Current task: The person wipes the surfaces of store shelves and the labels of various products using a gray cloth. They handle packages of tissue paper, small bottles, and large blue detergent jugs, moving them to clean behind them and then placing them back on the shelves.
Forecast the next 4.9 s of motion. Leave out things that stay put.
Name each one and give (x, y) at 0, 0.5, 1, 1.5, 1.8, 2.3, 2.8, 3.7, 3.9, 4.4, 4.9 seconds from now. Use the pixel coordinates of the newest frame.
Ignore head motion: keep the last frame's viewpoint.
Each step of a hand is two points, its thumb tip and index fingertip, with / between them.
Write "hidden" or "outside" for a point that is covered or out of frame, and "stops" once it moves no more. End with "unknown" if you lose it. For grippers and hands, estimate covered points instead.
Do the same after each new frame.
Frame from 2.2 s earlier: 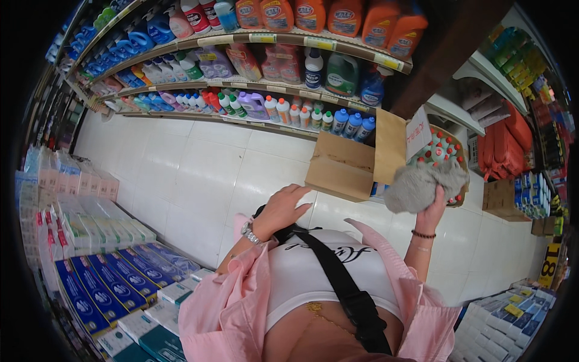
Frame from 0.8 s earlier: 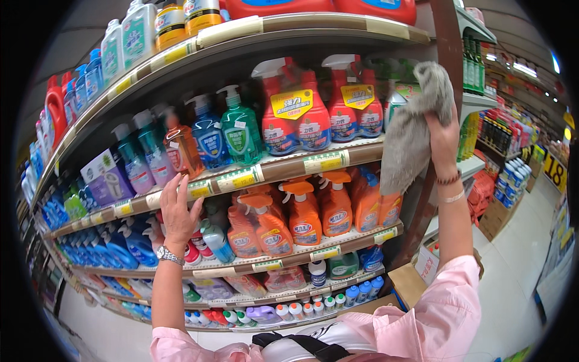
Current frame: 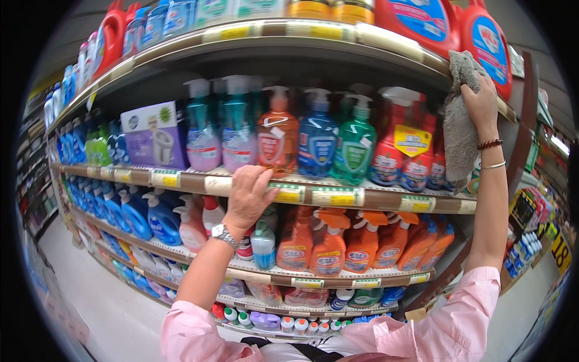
gray cloth: (460, 118) (336, 88) (214, 102) (160, 129) (191, 197) (192, 202) (181, 184) (417, 217) (448, 228) (461, 256) (488, 186)
left hand: (274, 189)/(271, 171) (280, 185)/(275, 168) (285, 186)/(279, 171) (285, 185)/(280, 171) (285, 189)/(279, 175) (173, 202)/(165, 187) (157, 191)/(156, 168) (263, 196)/(280, 174) (268, 196)/(279, 175) (267, 201)/(277, 174) (371, 181)/(383, 158)
right hand: (466, 83)/(472, 68) (308, 35)/(314, 13) (169, 55)/(175, 46) (127, 92)/(124, 89) (187, 144)/(154, 134) (199, 188)/(170, 176) (179, 191)/(177, 188) (420, 219)/(421, 200) (455, 217)/(461, 201) (475, 237)/(480, 228) (502, 160)/(510, 152)

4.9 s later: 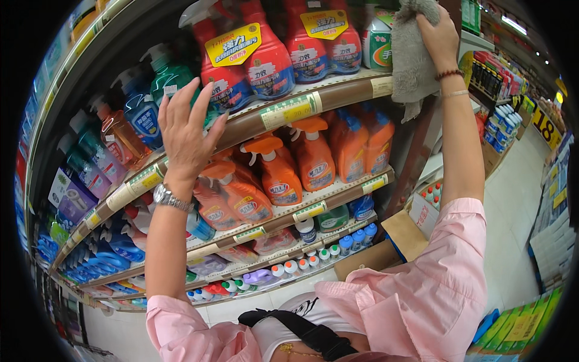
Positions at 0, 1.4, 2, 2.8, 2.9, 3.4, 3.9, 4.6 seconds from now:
gray cloth: (413, 56) (279, 138) (179, 173) (125, 207) (128, 208) (213, 179) (389, 136) (357, 193)
left hand: (218, 118)/(210, 88) (227, 142)/(231, 130) (150, 177)/(136, 166) (114, 195)/(105, 191) (114, 195)/(106, 189) (111, 196)/(106, 187) (103, 204)/(99, 192) (192, 215)/(182, 201)
right hand: (418, 19)/(428, 8) (264, 103)/(239, 92) (170, 157)/(151, 150) (95, 185)/(93, 184) (100, 188)/(98, 186) (223, 164)/(196, 153) (404, 99)/(408, 81) (368, 173)/(375, 157)

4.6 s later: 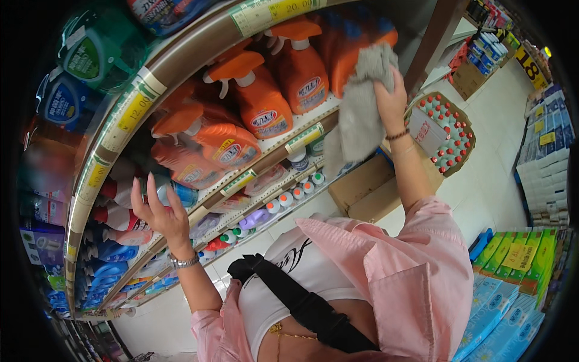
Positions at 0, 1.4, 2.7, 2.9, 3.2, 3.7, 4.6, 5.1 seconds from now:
gray cloth: (360, 109) (261, 139) (226, 217) (257, 219) (279, 214) (285, 206) (291, 207) (230, 208)
left hand: (164, 187)/(146, 175) (178, 143)/(171, 139) (156, 180)/(148, 171) (152, 180)/(148, 176) (147, 186)/(148, 165) (147, 177)/(141, 165) (157, 169)/(139, 172) (150, 174)/(145, 169)
right hand: (372, 84)/(378, 66) (274, 150)/(251, 136) (243, 226)/(226, 222) (267, 222)/(253, 214) (290, 219)/(278, 210) (300, 212)/(288, 203) (305, 214)/(292, 204) (250, 211)/(228, 205)

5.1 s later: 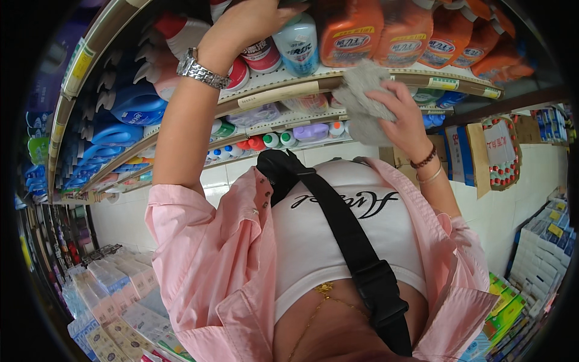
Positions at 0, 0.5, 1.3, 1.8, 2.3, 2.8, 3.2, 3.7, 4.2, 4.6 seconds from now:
gray cloth: (365, 100) (313, 101) (281, 88) (400, 97) (450, 98) (479, 104) (448, 102) (350, 104) (253, 124) (213, 123)
left hand: (306, 4)/outside (278, 12)/(262, 9) (209, 10)/outside (219, 107)/(211, 101) (237, 116)/(215, 102) (238, 118)/(211, 104) (242, 117)/(217, 100) (186, 133)/(172, 120) stops
right hand: (383, 114)/(370, 94) (328, 114)/(308, 96) (293, 112)/(276, 102) (404, 102)/(409, 80) (461, 98)/(475, 88) (490, 99)/(499, 96) (460, 96)/(473, 91) (360, 97)/(378, 80) (256, 124)/(261, 96) (222, 137)/(211, 116)

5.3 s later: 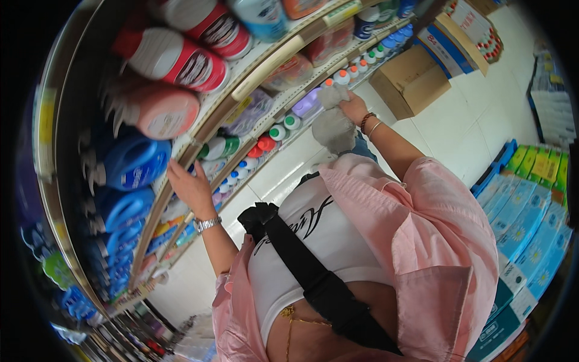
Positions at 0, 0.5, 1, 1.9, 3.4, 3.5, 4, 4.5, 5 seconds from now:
gray cloth: (333, 119) (328, 95) (356, 60) (363, 52) (252, 144) (261, 134) (298, 103) (331, 66) (308, 122)
left hand: (196, 162)/(171, 158) (187, 169)/(160, 171) (186, 181)/(157, 188) (178, 186)/(155, 192) (194, 168)/(171, 157) (195, 168)/(171, 157) (194, 167)/(171, 156) (196, 168)/(171, 159) (211, 180)/(185, 174)
right hand: (339, 102)/(338, 92) (341, 84)/(341, 81) (370, 47)/(368, 50) (370, 47)/(369, 46) (255, 135)/(256, 128) (268, 125)/(271, 118) (306, 97)/(310, 89) (332, 53)/(343, 52) (307, 104)/(305, 98)

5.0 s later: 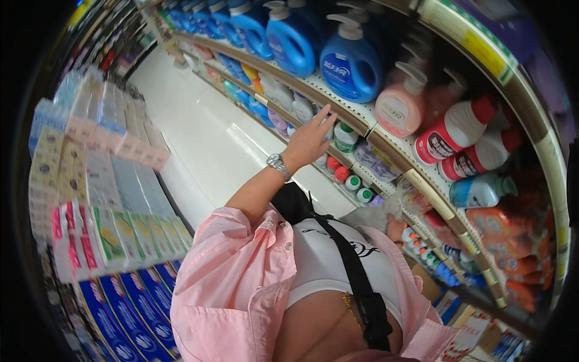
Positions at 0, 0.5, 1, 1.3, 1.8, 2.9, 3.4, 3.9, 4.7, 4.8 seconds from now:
gray cloth: (373, 215) (343, 136) (341, 89) (330, 91) (287, 36) (276, 58) (257, 61) (232, 23) (270, 59) (271, 60)
left hand: (328, 142)/(334, 116) (261, 172)/(257, 159) (209, 184)/(205, 176) (210, 161)/(207, 153) (218, 61)/(219, 47) (249, 6)/outside (252, 7)/outside (255, 11)/(264, 3) (249, 10)/outside (249, 11)/outside
right hand: (389, 213)/(392, 210) (365, 138)/(365, 115) (351, 101)/(340, 80) (341, 102)/(330, 83) (300, 46)/(292, 23) (283, 64)/(276, 48) (255, 68)/(251, 58) (241, 11)/outside (266, 69)/(268, 58) (266, 72)/(268, 60)

